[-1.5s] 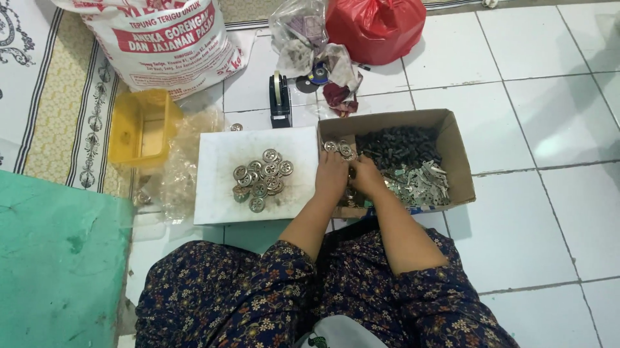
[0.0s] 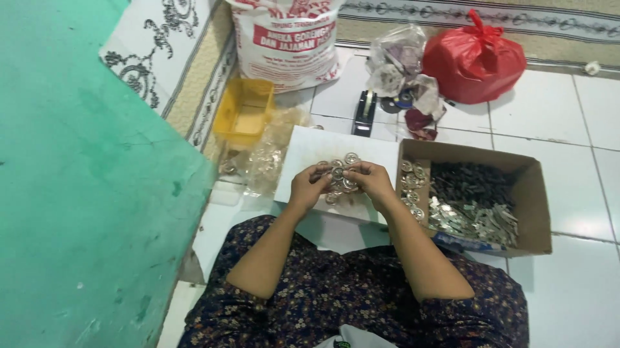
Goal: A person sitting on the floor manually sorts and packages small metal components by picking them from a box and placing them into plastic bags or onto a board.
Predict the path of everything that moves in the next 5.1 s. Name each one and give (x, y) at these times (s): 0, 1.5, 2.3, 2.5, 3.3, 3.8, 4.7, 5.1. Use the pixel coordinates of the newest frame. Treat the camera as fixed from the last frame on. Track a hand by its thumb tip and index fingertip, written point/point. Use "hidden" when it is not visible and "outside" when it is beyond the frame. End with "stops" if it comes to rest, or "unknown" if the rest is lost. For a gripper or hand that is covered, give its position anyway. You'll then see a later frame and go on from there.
bunch of round metal discs: hidden hidden hidden hidden (422, 201) (425, 190) (352, 174) (337, 168)
left hand: (331, 176)/(330, 168) (412, 208)/(415, 208) (404, 202)/(403, 205) (405, 202)/(402, 203) (410, 202)/(414, 202) (423, 191)/(417, 182) (351, 179)/(339, 169) (337, 174)/(332, 162)
right hand: (345, 176)/(348, 170) (414, 217)/(414, 202) (408, 210)/(409, 205) (407, 213)/(410, 211) (417, 213)/(417, 205) (430, 193)/(431, 188) (368, 179)/(365, 168) (352, 175)/(346, 164)

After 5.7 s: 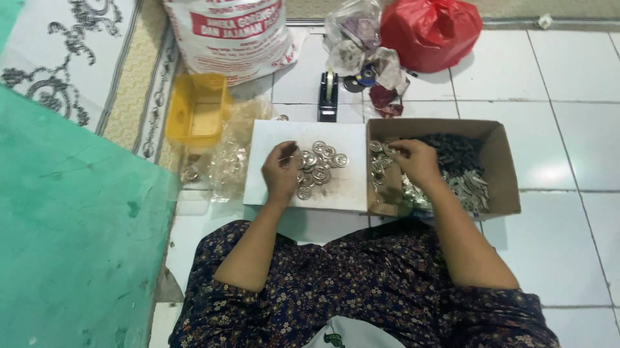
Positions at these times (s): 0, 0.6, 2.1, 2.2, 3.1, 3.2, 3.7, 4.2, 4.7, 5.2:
bunch of round metal discs: hidden hidden (390, 174) (390, 175) (390, 179) (389, 181) (378, 168) (311, 162) hidden hidden
left hand: (298, 155)/(295, 144) (378, 191)/(377, 193) (386, 176)/(383, 166) (387, 176)/(384, 166) (384, 182)/(382, 170) (383, 185)/(383, 176) (375, 171)/(372, 166) (305, 169)/(301, 162) (293, 167)/(290, 156) (386, 190)/(388, 190)
right hand: (396, 160)/(392, 146) (385, 204)/(385, 196) (395, 184)/(395, 179) (394, 183)/(395, 179) (397, 182)/(398, 174) (397, 185)/(398, 178) (381, 174)/(385, 157) (322, 167)/(318, 154) (362, 159)/(362, 144) (392, 188)/(391, 179)

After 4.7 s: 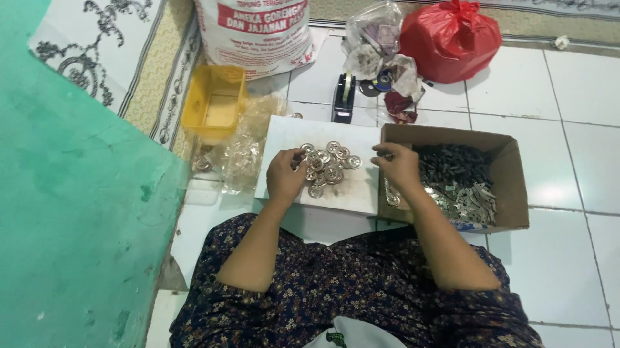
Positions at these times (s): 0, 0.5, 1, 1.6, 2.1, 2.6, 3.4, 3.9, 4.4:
bunch of round metal discs: hidden hidden hidden (401, 183) (386, 173) (322, 164) hidden hidden hidden
left hand: (306, 165)/(303, 154) (395, 195)/(397, 196) (387, 185)/(387, 184) (385, 192)/(385, 193) (381, 172)/(379, 164) (314, 166)/(312, 154) (309, 186)/(297, 166) (352, 181)/(352, 172) (382, 198)/(382, 203)
right hand: (374, 162)/(375, 148) (400, 194)/(399, 185) (395, 184)/(398, 175) (401, 189)/(406, 188) (395, 176)/(396, 174) (334, 170)/(337, 171) (326, 181)/(331, 163) (407, 176)/(408, 165) (390, 201)/(391, 190)

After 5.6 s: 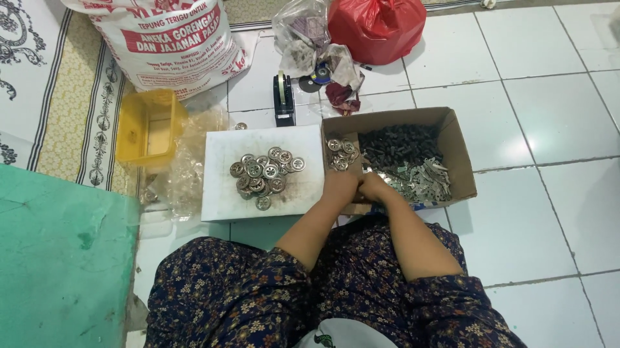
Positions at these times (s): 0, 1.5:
left hand: (349, 182)/(348, 188) (287, 172)/(278, 160)
right hand: (361, 191)/(356, 190) (306, 168)/(309, 163)

